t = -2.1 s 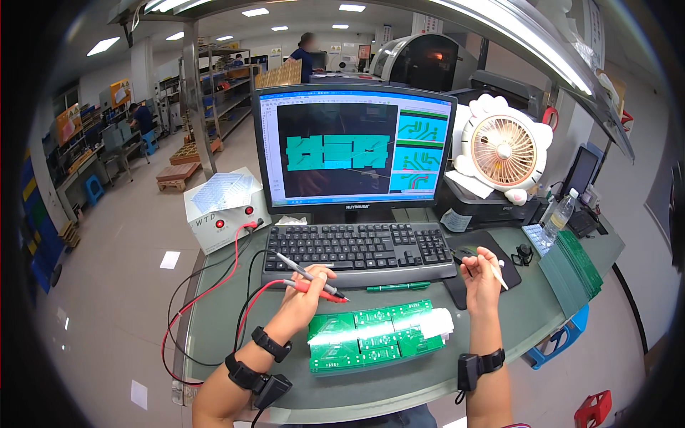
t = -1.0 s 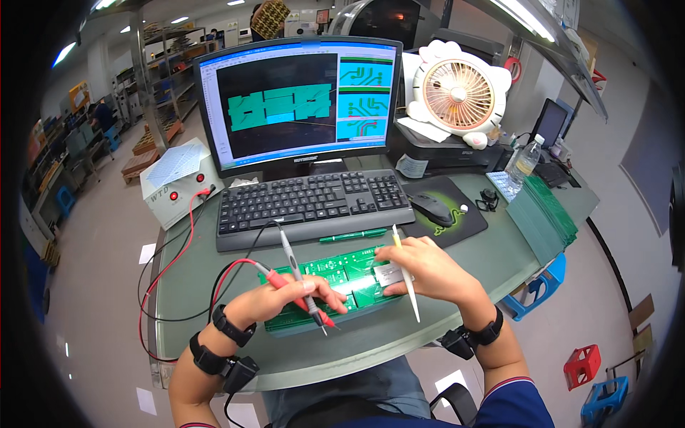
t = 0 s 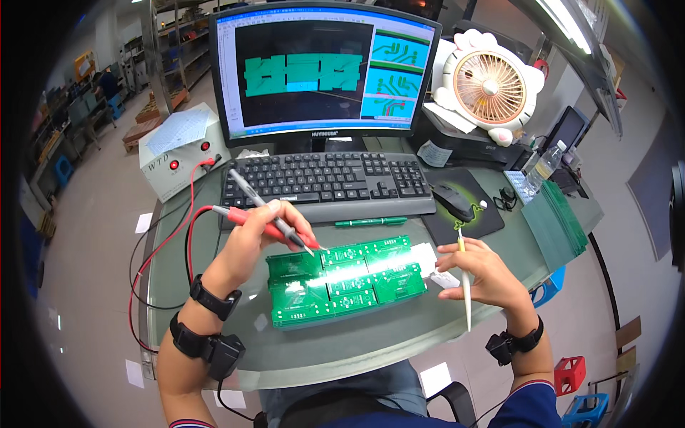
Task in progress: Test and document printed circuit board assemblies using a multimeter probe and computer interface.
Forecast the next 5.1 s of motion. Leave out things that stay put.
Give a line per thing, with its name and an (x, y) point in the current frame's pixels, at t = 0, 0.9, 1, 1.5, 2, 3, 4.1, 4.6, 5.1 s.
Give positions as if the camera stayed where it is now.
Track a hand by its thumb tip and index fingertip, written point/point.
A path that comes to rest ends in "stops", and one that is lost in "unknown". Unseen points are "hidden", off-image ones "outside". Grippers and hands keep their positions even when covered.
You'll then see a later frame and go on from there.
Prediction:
red test probe: (270, 229) (243, 207) (216, 195) (274, 258) (286, 265) (278, 258) (272, 281) stops
grey test probe: (268, 211) (235, 193) (218, 189) (264, 237) (298, 240) (382, 260) (381, 275) (386, 263) (385, 262)
white pen-shaped scraper tool: (464, 280) (402, 284) (428, 263) (416, 283) (353, 243) (405, 254) (404, 268) (411, 259) (409, 258)
green circuit board panel: (345, 278) (336, 267) (337, 250) (334, 226) (318, 288) (321, 274) stops
left hand: (276, 204)/(305, 234) (235, 181)/(268, 193) (203, 175)/(237, 181) (268, 221)/(312, 239) (314, 253)/(299, 278) (308, 281)/(310, 279) (296, 294)/(295, 283) (301, 292)/(301, 280) unknown
right hand: (438, 299)/(441, 270) (398, 288)/(377, 263) (421, 251)/(401, 236) (383, 248)/(370, 247) (303, 236)/(299, 216) (369, 263)/(380, 260) (372, 285)/(378, 270) (376, 268)/(383, 261) (374, 262)/(383, 257)

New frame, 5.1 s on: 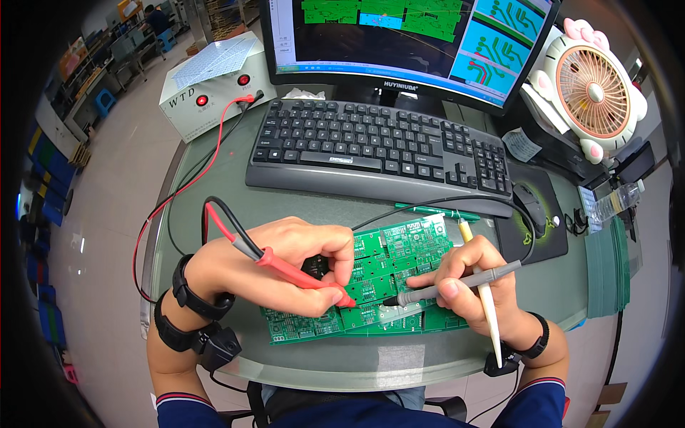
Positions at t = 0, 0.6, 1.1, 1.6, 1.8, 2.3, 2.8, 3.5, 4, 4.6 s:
red test probe: (302, 280) (303, 282) (302, 294) (301, 293) (301, 293) (239, 218) (153, 199) (182, 200) (250, 281) (281, 328)
grey test probe: (452, 285) (444, 301) (445, 304) (445, 306) (446, 307) (275, 154) (127, 158) (164, 166) (228, 218) (274, 285)
white pen-shaped scraper tool: (484, 289) (476, 303) (475, 305) (476, 308) (476, 309) (528, 234) (383, 195) (421, 211) (519, 287) (487, 335)
green circuit board panel: (362, 279) (363, 281) (363, 280) (364, 281) (364, 282) (318, 249) (185, 163) (364, 259) (395, 293) (394, 278)
right hand: (439, 283)/(451, 275) (425, 311)/(437, 296) (424, 316)/(445, 295) unknown

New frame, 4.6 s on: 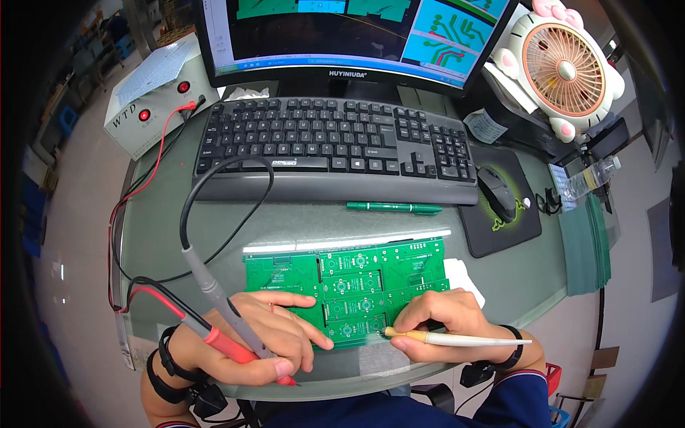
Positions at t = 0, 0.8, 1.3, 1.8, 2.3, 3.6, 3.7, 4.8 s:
red test probe: (241, 353) (244, 356) (251, 356) (249, 355) (249, 355) (187, 297) (166, 260) (170, 210)
grey test probe: (227, 310) (232, 313) (241, 314) (236, 310) (233, 309) (150, 241) (129, 220) (146, 190)
white pen-shaped scraper tool: (456, 339) (454, 339) (452, 338) (453, 340) (453, 339) (491, 210) (464, 199) (602, 263)
green circuit board panel: (348, 291) (346, 294) (345, 294) (347, 296) (345, 296) (355, 298) (355, 298) (600, 229)
left hand: (285, 367)/(279, 379) (291, 369)/(285, 380) (293, 366)/(296, 377) (293, 365)/(296, 376) (293, 366)/(291, 378) (193, 280)/(241, 321) (161, 218)/(198, 258) (162, 176)/(174, 188)

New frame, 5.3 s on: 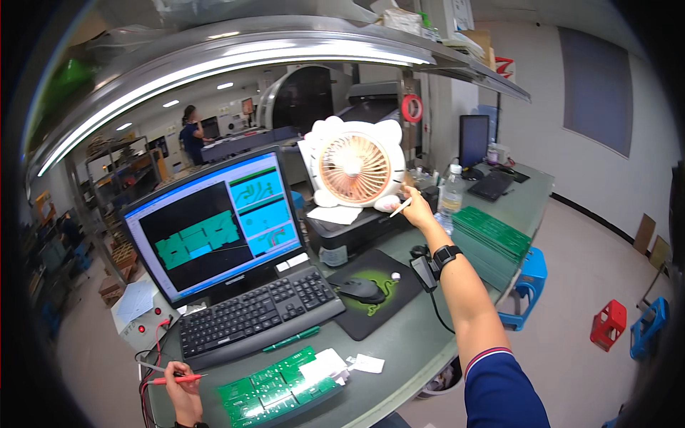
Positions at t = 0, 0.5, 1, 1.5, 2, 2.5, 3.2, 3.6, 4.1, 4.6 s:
red test probe: (178, 379) (176, 381) (183, 374) (177, 380) (181, 383) (215, 397) stops
grey test probe: (159, 369) (158, 372) (162, 366) (162, 368) (167, 378) (200, 388) (200, 384) (197, 386) (205, 387) (207, 385)
white pen-shaped scraper tool: (401, 208) (385, 207) (376, 245) (349, 299) (343, 279) (330, 292) (335, 265) (344, 267) (322, 295) (323, 286)
left hand: (167, 363)/(179, 371) (165, 365)/(177, 372) (171, 356)/(183, 358) (158, 356)/(172, 366) (174, 367)/(192, 370) (224, 387)/(242, 395) (221, 383)/(245, 395) (217, 384)/(244, 399) (220, 387)/(242, 399) (223, 386)/(244, 397)
right hand: (389, 207)/(404, 188) (375, 209)/(393, 188) (354, 240)/(356, 228) (325, 297)/(322, 292) (322, 270)/(323, 275) (316, 282)/(318, 282) (317, 260)/(319, 251) (329, 256)/(329, 251) (303, 284)/(306, 284) (310, 275)/(316, 276)

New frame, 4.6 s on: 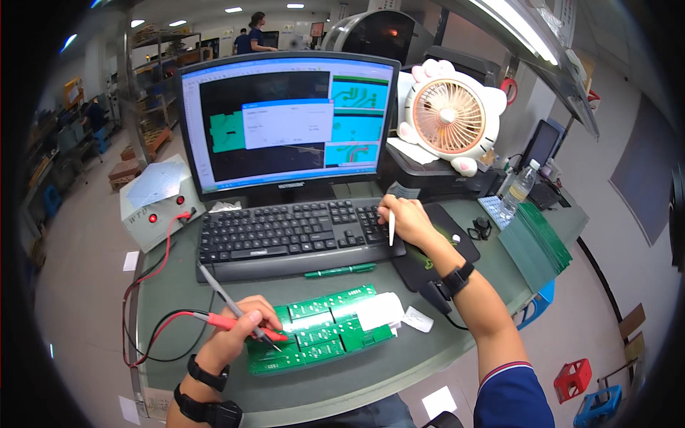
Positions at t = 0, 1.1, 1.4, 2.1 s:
red test probe: (244, 327) (337, 389) (403, 400) (243, 310)
grey test probe: (236, 307) (329, 363) (402, 378) (226, 282)
white pen-shaped scraper tool: (392, 225) (391, 112) (383, 135) (430, 222)
left hand: (260, 314)/(277, 330) (356, 370)/(385, 394) (423, 389)/(449, 393) (246, 282)/(278, 305)
right hand: (384, 208)/(387, 211) (384, 101)/(381, 99) (376, 106)/(373, 101) (425, 195)/(418, 193)

